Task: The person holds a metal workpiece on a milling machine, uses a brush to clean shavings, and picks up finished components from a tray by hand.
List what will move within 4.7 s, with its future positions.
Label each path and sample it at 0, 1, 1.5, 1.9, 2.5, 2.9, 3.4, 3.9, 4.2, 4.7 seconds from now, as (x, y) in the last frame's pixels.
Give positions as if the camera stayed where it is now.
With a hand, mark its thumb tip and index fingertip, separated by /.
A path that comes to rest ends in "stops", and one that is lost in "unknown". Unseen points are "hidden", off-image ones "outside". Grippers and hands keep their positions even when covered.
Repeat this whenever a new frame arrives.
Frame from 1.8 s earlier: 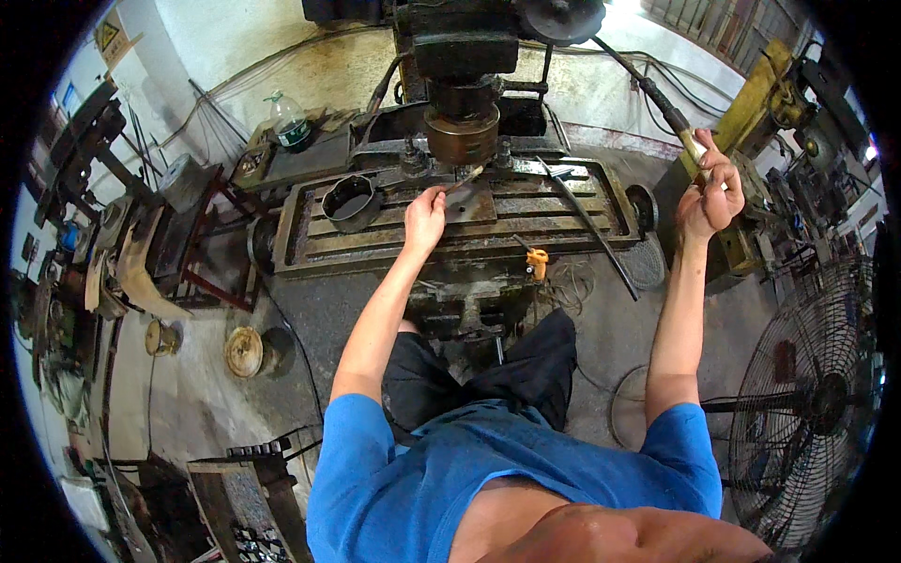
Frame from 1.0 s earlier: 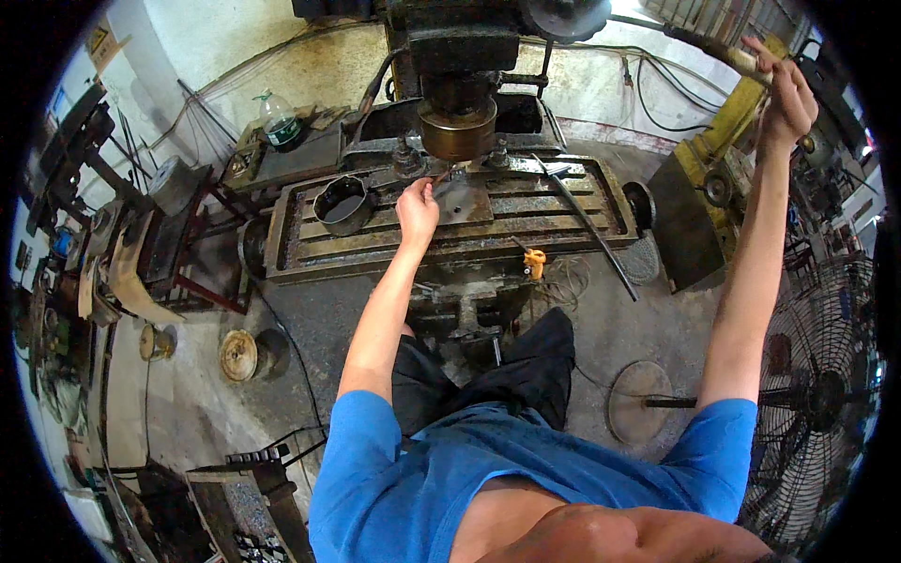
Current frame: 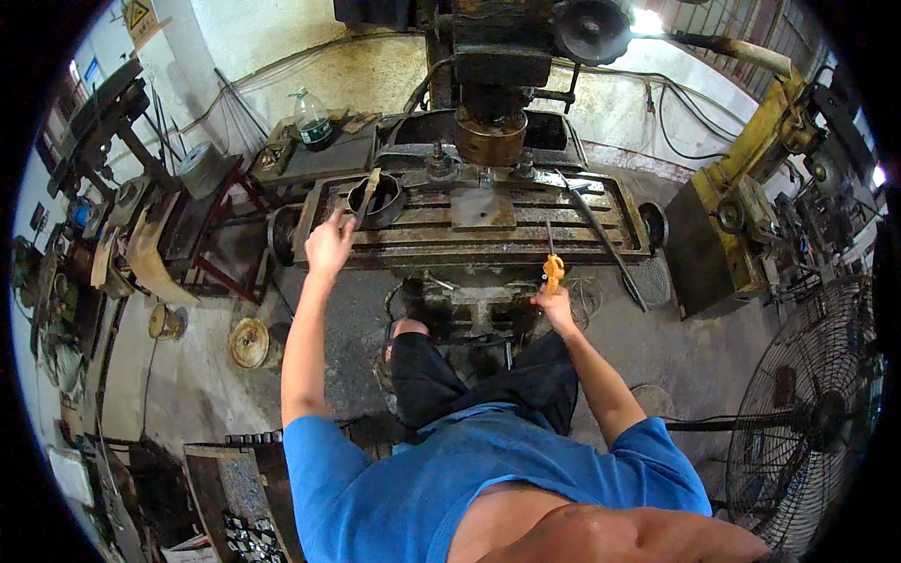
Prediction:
orange air blow gun: (553, 272) (501, 202) (453, 327) (387, 389) (398, 374) (411, 370) (362, 384) (371, 359) (445, 315) (548, 219)
small square metal workpiece: hidden hidden hidden hidden hidden (259, 531) (240, 397) (284, 342) (348, 293) (460, 201)
left hand: (351, 225)/(340, 215) (270, 324)/(272, 323) (350, 310)/(353, 296) (297, 374)/(296, 359) (273, 545)/(262, 539) (264, 533)/(253, 526) (248, 409)/(230, 395) (284, 345)/(281, 334) (345, 290)/(341, 285) (472, 206)/(455, 201)
right hand: (540, 295)/(541, 292) (513, 227)/(518, 224) (489, 342)/(491, 330) (420, 390)/(420, 376) (423, 380)/(412, 367) (436, 378)/(425, 362) (394, 394)/(382, 379) (409, 372)/(408, 361) (483, 337)/(485, 325) (553, 250)/(548, 247)

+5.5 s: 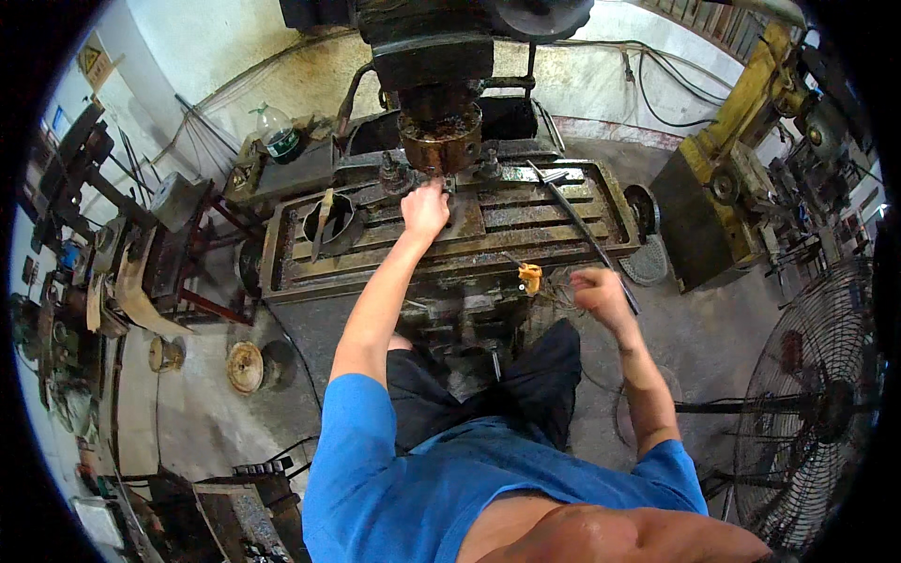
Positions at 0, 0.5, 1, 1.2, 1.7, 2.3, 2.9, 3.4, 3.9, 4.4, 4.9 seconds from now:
long feed lever with pale grip: hidden (707, 22) (681, 94) (694, 80) (681, 107) (666, 119) (653, 120) (683, 110) (693, 81) (697, 64) hidden
left hand: (448, 197)/(440, 189) (445, 193)/(429, 191) (444, 193)/(426, 196) (447, 193)/(427, 196) (442, 192)/(426, 192) (308, 297)/(304, 284) (215, 405)/(215, 402) (246, 535)/(243, 535) (276, 547)/(271, 549) (272, 540)/(269, 543) (265, 532)/(259, 537)
right hand: (580, 291)/(577, 275) (813, 82)/(792, 38) (755, 183)/(749, 158) (772, 160)/(761, 134) (732, 199)/(733, 172) (716, 212)/(713, 189) (696, 212)/(694, 194) (737, 166)/(730, 139) (740, 130)/(740, 108) (784, 108)/(767, 85) unknown

